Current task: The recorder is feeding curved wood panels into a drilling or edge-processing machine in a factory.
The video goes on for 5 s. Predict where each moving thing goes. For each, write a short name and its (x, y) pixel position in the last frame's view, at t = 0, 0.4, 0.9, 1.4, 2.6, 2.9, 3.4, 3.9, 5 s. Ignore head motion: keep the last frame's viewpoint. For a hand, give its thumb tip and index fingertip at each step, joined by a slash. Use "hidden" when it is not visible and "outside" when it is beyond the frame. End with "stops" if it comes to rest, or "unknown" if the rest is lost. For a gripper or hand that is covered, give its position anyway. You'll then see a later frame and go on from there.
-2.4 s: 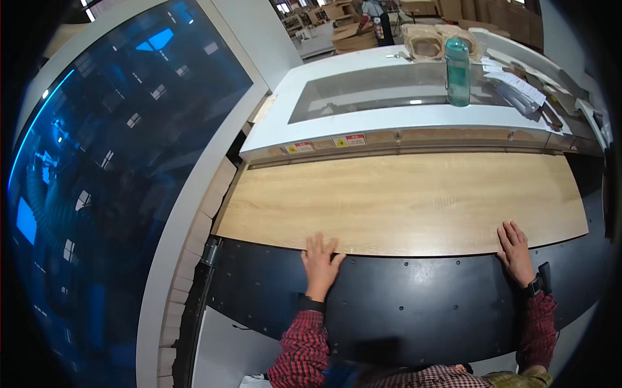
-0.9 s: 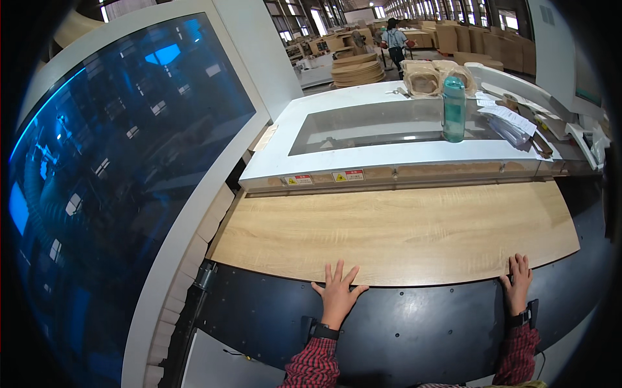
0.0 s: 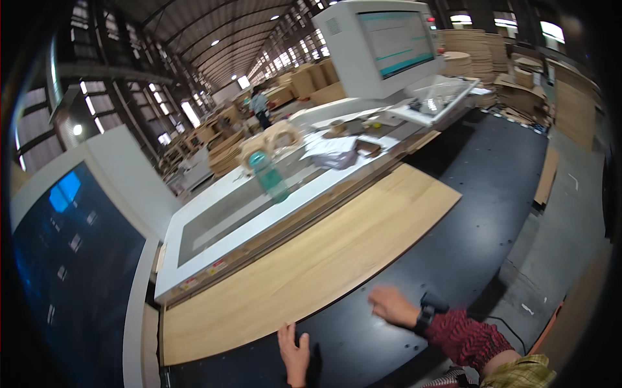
left hand: (307, 336)/(294, 325) (519, 285)/(519, 267) (562, 229)/(561, 226) (591, 191)/(591, 194) unknown
right hand: (375, 311)/(374, 301) (511, 328)/(505, 324) (568, 263)/(565, 262) (588, 234)/(583, 237) unknown

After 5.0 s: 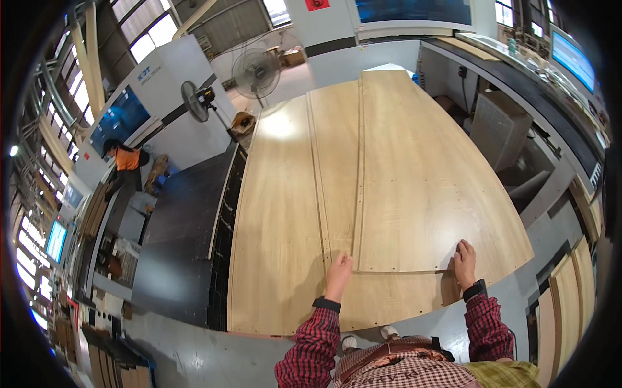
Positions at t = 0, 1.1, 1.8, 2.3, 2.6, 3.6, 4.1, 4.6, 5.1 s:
light wood panel with drilled holes: (408, 175) (369, 243) (356, 262) (331, 327) (335, 353) outside (256, 387) (276, 356) (276, 298)
left hand: (346, 258)/(342, 253) (299, 346)/(302, 343) (311, 358)/(317, 360) (267, 366)/(276, 370) (283, 360)/(293, 364) outside outside (241, 351)/(233, 333) (241, 287)/(240, 275)
right hand: (458, 255)/(461, 244) (417, 370)/(414, 361) (348, 375)/(344, 366) outside outside unknown

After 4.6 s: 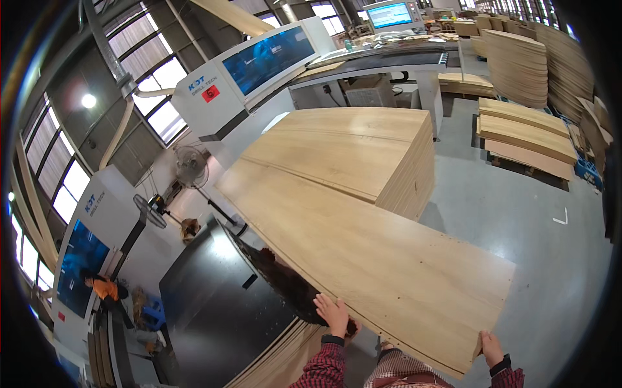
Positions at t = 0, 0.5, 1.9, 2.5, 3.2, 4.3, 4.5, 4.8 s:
light wood panel with drilled holes: (364, 252) (325, 233) (296, 205) (304, 185) hidden hidden hidden hidden
left hand: (341, 300)/(321, 295) (295, 262)/(287, 263) (293, 259)/(291, 258) (295, 231)/(286, 227) (437, 159)/(437, 159) (455, 114)/(455, 118) (451, 115)/(451, 121) (454, 94)/(456, 99)
right hand: (487, 330)/(478, 336) (427, 302)/(429, 316) (337, 251)/(348, 266) (352, 227)/(361, 241) (497, 221)/(499, 215) (492, 148)/(491, 152) (481, 137)/(481, 142) (486, 147)/(486, 151)

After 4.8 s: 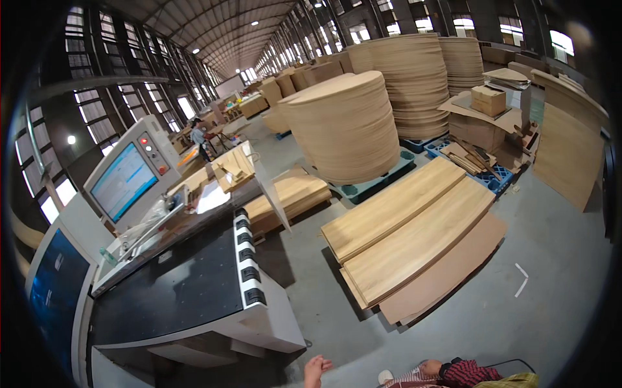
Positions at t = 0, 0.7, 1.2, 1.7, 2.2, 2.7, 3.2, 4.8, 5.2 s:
long light oak panel: (424, 241) (424, 241) (424, 241) (402, 260) (423, 261) (475, 250) (482, 245) (462, 255) (443, 259)
left hand: (320, 357)/(326, 357) (355, 288)/(357, 292) (366, 297)/(365, 300) (366, 302)/(366, 303) (390, 311)/(391, 312) (413, 281)/(409, 282) (491, 263)/(489, 267) (465, 253)/(464, 254) (465, 256)/(464, 259)
right hand: (419, 368)/(422, 371) (424, 307)/(422, 311) (411, 297)/(409, 301) (400, 297)/(403, 301) (429, 295)/(428, 298) (477, 302)/(480, 303) (487, 339)/(489, 343) (516, 210)/(511, 208) (494, 215)/(489, 213)

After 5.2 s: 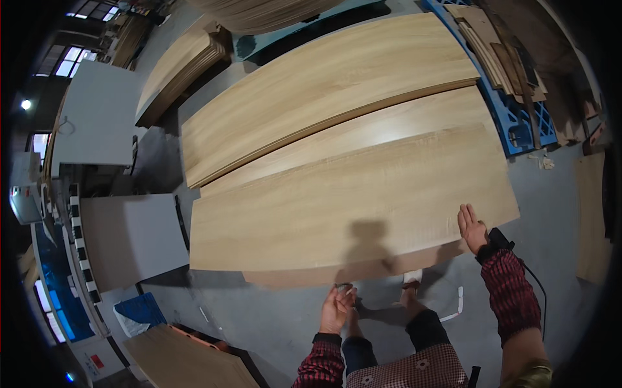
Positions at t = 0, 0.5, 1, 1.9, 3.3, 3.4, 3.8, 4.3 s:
long light oak panel: (355, 209) (179, 282) stops
left hand: (335, 290)/(339, 284) (341, 346)/(343, 339) outside/(276, 387) outside (168, 363)/(173, 361) (163, 358)/(166, 356) (156, 346)/(158, 345) (116, 323)/(119, 320)
right hand: (469, 226)/(464, 212) outside/(298, 381) (389, 301)/(395, 295) (160, 345)/(163, 344) (167, 335)/(171, 334) (161, 332)/(165, 331) (160, 325)/(163, 323) (104, 316)/(104, 314)

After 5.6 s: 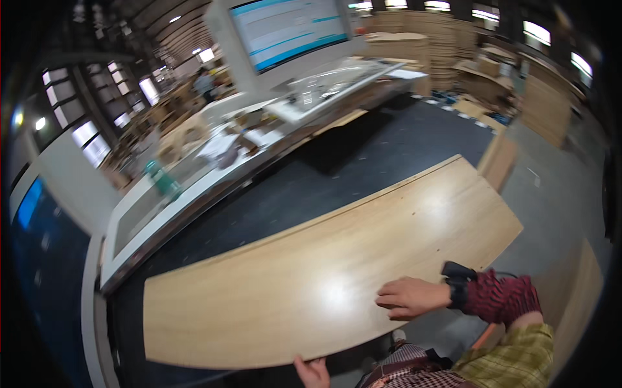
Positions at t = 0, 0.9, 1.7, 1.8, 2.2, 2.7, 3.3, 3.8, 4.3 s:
light wood panel: (330, 276) (404, 302) (413, 323) (419, 326) (514, 304) hidden hidden hidden hidden
left hand: (294, 356)/(303, 346) (322, 385)/(300, 375) (261, 385)/(255, 376) (260, 386)/(255, 376) (283, 362)/(293, 352) (464, 303)/(466, 298) (546, 323)/(544, 327) (567, 329)/(562, 336) (519, 223)/(519, 229)
right hand: (389, 312)/(379, 297) (372, 253)/(374, 245) (429, 254)/(441, 262) (433, 253)/(444, 261) (558, 231)/(558, 247) unknown

